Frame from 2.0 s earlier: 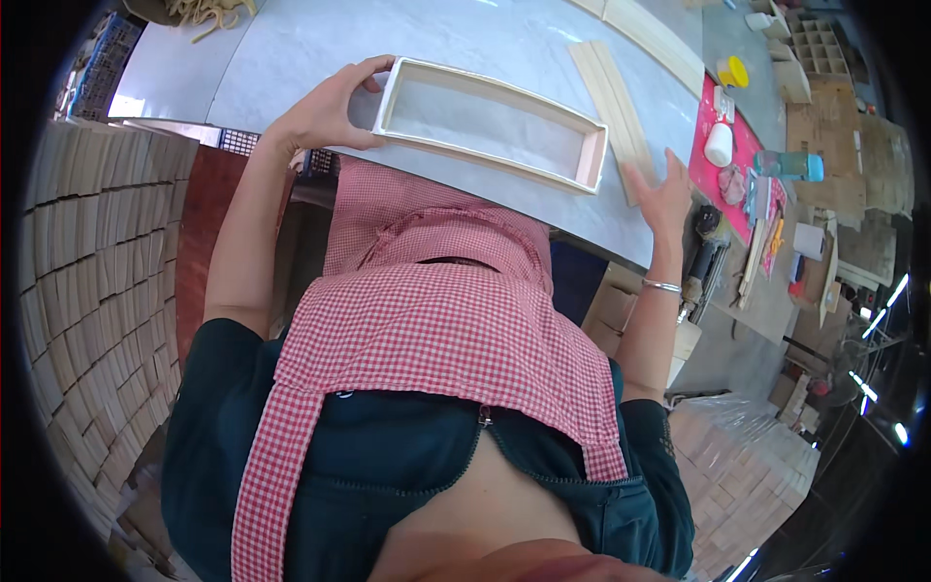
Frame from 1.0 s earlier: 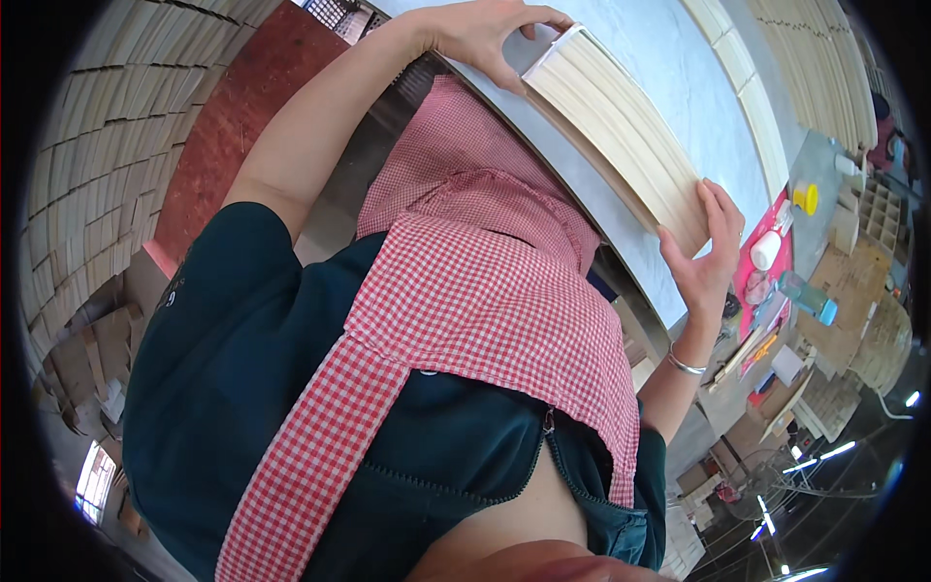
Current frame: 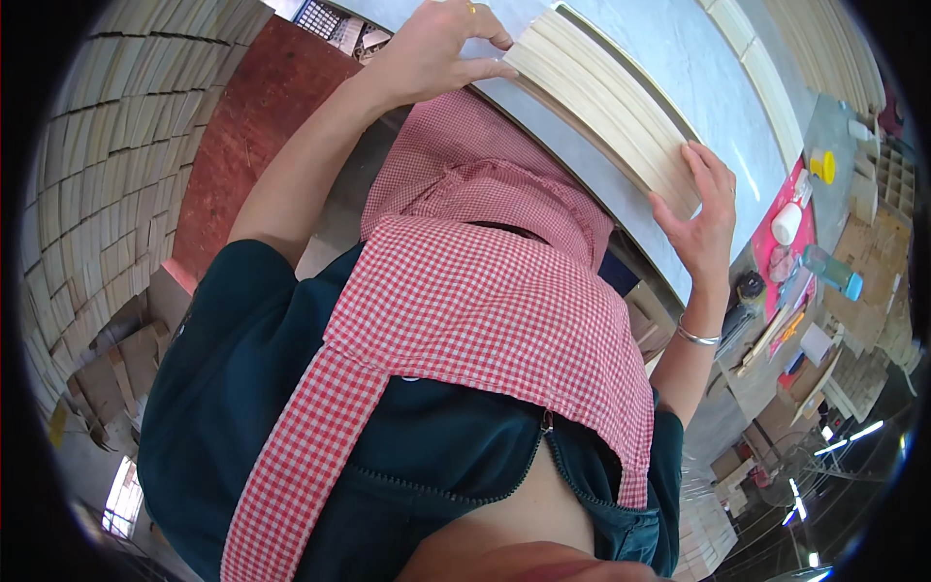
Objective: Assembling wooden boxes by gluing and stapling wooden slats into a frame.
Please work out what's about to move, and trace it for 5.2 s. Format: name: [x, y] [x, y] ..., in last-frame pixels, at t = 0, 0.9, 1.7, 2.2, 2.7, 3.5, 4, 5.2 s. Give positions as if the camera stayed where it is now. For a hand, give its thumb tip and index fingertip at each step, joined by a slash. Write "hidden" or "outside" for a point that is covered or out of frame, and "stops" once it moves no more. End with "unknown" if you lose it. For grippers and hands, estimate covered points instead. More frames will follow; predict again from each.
rectangular wooden box frame: [604, 116] [625, 117] stops
bunch of wooden slats: [604, 111] [640, 137] [650, 146] [627, 120] stops
single wooden slat: hidden hidden hidden hidden hidden [682, 87] [647, 73] [641, 74]
left hand: [497, 99]/[509, 39] [485, 60]/[478, 46] [470, 44]/[467, 33] outside [278, 17]/outside [615, 5]/outside [567, 3]/outside outside
right hand: [660, 195]/[684, 147] [671, 227]/[676, 222] [672, 213]/[671, 217] [595, 438]/[585, 430] [473, 485]/[466, 481] [733, 191]/[738, 182] [718, 165]/[720, 155] [717, 159]/[716, 152]

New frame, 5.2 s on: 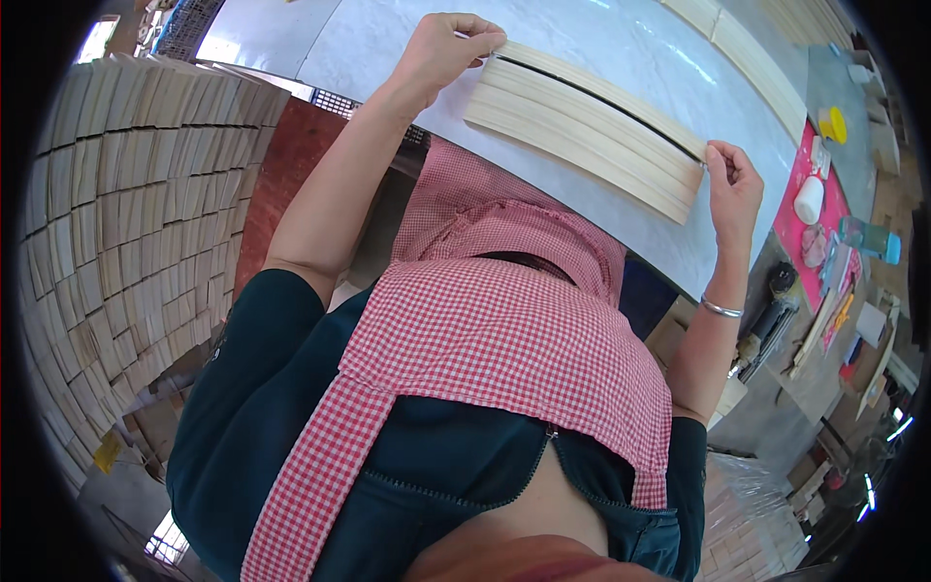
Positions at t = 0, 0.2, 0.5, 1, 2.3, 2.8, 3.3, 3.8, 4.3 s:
bunch of wooden slats: [582, 140] [582, 140] [582, 140] [602, 142] [622, 141] [631, 142] [648, 158] [651, 161] [629, 149]
single wooden slat: [608, 90] [604, 97] [602, 96] [603, 98] [584, 89] [585, 88] [599, 91] [605, 94] [593, 91]
left hand: [500, 40]/[500, 40] [499, 46]/[498, 44] [495, 45]/[495, 43] [478, 63]/[475, 58] [637, 203]/[652, 164] [632, 198]/[683, 154] [632, 199]/[667, 153] [629, 199]/[649, 161] [641, 196]/[659, 159]
right hand: [710, 153]/[708, 147] [708, 156]/[706, 149] [703, 159]/[702, 152] [699, 179]/[700, 172] [685, 175]/[689, 174] [682, 179]/[691, 170] [667, 229]/[674, 221] [665, 229]/[667, 223] [752, 309]/[772, 316]

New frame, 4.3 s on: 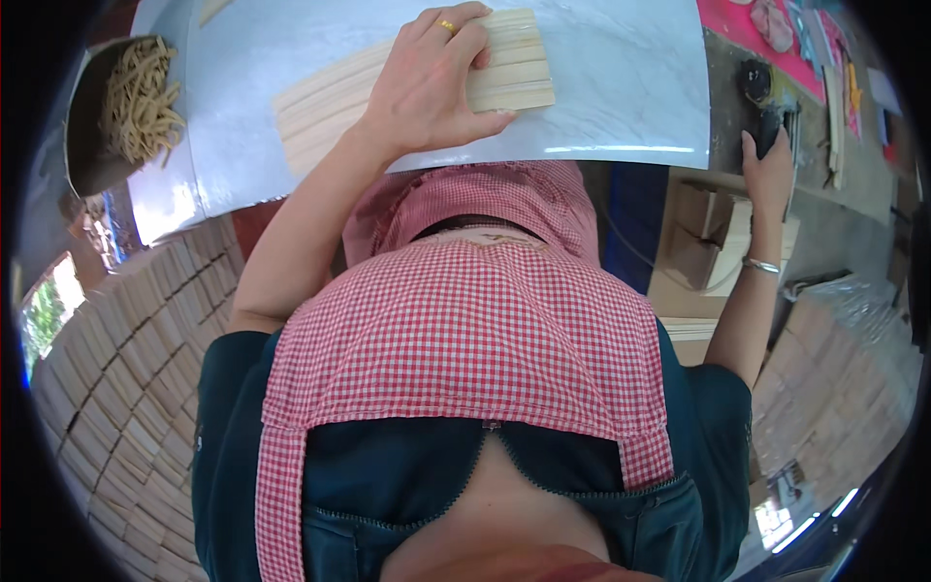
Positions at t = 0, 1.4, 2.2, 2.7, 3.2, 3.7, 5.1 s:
rectangular wooden box frame: [412, 87] [428, 94] [429, 98] [433, 102] [433, 106] [433, 107] [492, 40]
bunch of wooden slats: [407, 92] [417, 102] [416, 104] [422, 107] [422, 111] [423, 112] [476, 48]
single wooden slat: [393, 47] [419, 50] [419, 48] [426, 53] [424, 58] [425, 61] hidden
yellow pneumatic staple gun: [765, 116] [634, 148] [621, 93] [607, 23] [594, 2] outside [610, 64]
left hand: [502, 103]/[481, 58] [526, 107]/[505, 56] [531, 100]/[509, 44] [520, 98]/[502, 48] [517, 96]/[499, 51] [518, 100]/[502, 51] [431, 106]/[401, 67]
right hand: [748, 131]/[775, 127] [624, 194]/[644, 191] [614, 137]/[634, 148] [616, 75]/[643, 89] [602, 57]/[634, 66] [606, 41]/[644, 54] [620, 115]/[647, 124]

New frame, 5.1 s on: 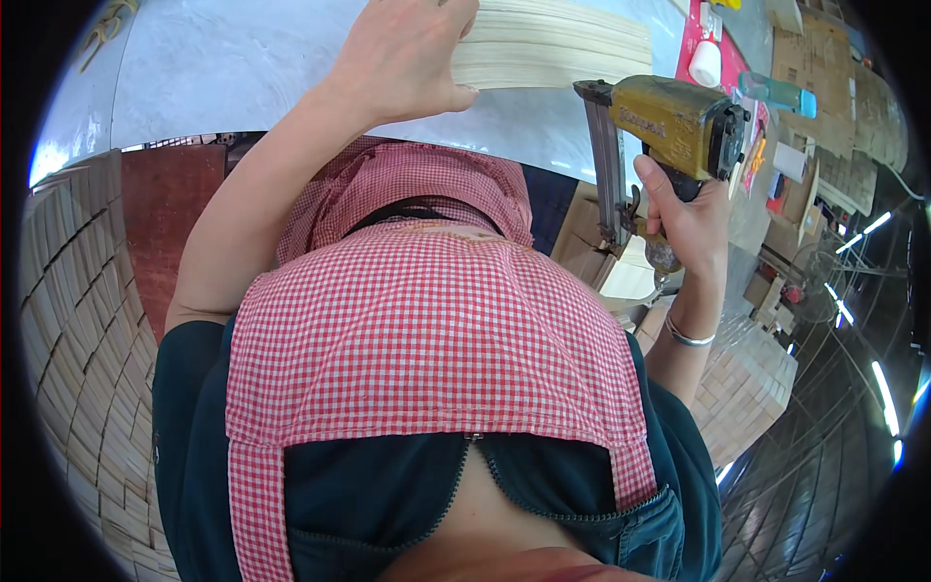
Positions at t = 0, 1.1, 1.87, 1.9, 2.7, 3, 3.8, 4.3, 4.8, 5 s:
rectangular wooden box frame: [524, 47] [501, 46] [491, 41] [489, 40] [469, 34] [459, 36] [473, 40] [465, 40] [510, 32] [528, 39]
bunch of wooden slats: [524, 51] [522, 41] [515, 38] [514, 37] [491, 16] [469, 11] hidden hidden [541, 42] [553, 49]
yellow pneumatic staple gun: [665, 134] [575, 134] [568, 125] [569, 119] [548, 64] [567, 33] outside outside [671, 30] [676, 42]
left hand: [463, 85]/[452, 35] [436, 100]/[429, 37] [443, 93]/[431, 33] [442, 92]/[430, 32] [439, 90]/[431, 31] [442, 49]/[420, 14] [441, 22]/[418, 24] [440, 20]/[414, 19] [506, 45]/outside [520, 74]/[534, 5]
right hand: [640, 162]/[648, 171] [547, 183]/[573, 160] [532, 183]/[567, 155] [531, 179]/[566, 151] [529, 125]/[561, 99] [549, 93]/[578, 90] [549, 57]/[580, 35] [548, 43]/[578, 33] [651, 63]/[668, 77] [654, 76]/[669, 88]

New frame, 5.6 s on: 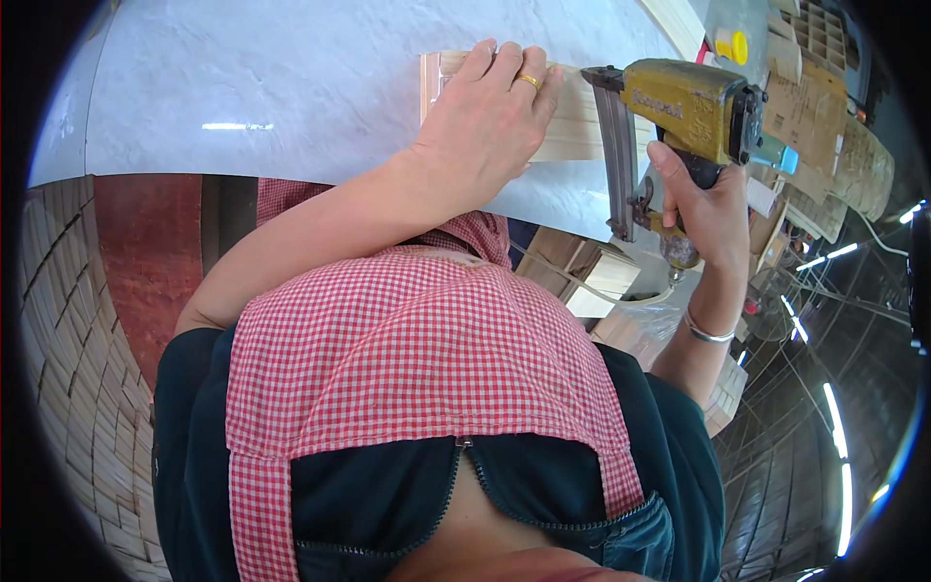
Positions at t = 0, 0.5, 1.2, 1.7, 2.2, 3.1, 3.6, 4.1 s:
rectangular wooden box frame: [541, 106] [547, 113] outside [286, 20] [288, 22] [257, 88] [272, 79] [272, 73]
bunch of wooden slats: [560, 113] [561, 112] hidden hidden hidden [269, 91] [270, 75] [266, 76]
yellow pneumatic staple gun: [678, 121] [702, 149] [655, 202] [670, 241] [670, 241] [670, 241] [656, 200] [701, 210]
left hand: [521, 125]/[549, 68] [524, 135]/[552, 71] [281, 58]/[291, 38] [253, 142]/[225, 94] [255, 164]/[240, 107] [134, 246]/[157, 184] [156, 87]/[127, 77] [400, 18]/outside
right hand: [654, 150]/[663, 155] [681, 166]/[682, 179] [647, 209]/[668, 203] [577, 153]/[587, 141] [533, 158]/[539, 146] [629, 170]/[645, 154] [649, 198]/[664, 199] [679, 200]/[688, 201]

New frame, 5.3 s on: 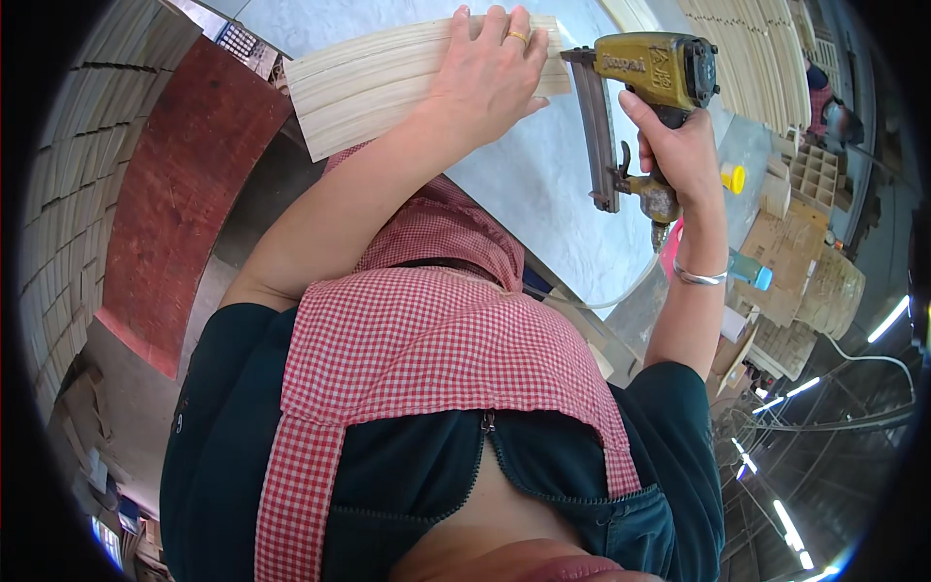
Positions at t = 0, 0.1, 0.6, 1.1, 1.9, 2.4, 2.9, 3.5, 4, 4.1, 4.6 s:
rectangular wooden box frame: [422, 84] [421, 83] [424, 76] [378, 2] [383, 24] outside hidden hidden hidden [271, 3] [450, 76]
yellow pneumatic staple gun: [644, 87] [645, 88] [677, 194] [661, 306] [670, 303] hidden hidden hidden hidden hidden [662, 329]
left hand: [542, 92]/[541, 28] [543, 91]/[539, 29] [512, 91]/[530, 11] outside [329, 45]/[305, 10] [335, 122]/[330, 105] unknown
right hand: [624, 99]/[636, 126] [624, 98]/[634, 126] [653, 186]/[658, 192] [652, 305]/[658, 292] [656, 269]/[673, 270] [420, 152]/[427, 108] [419, 129]/[416, 86] [417, 123]/[414, 83] [444, 131]/[459, 89] [499, 137]/[529, 102] [494, 137]/[489, 120]

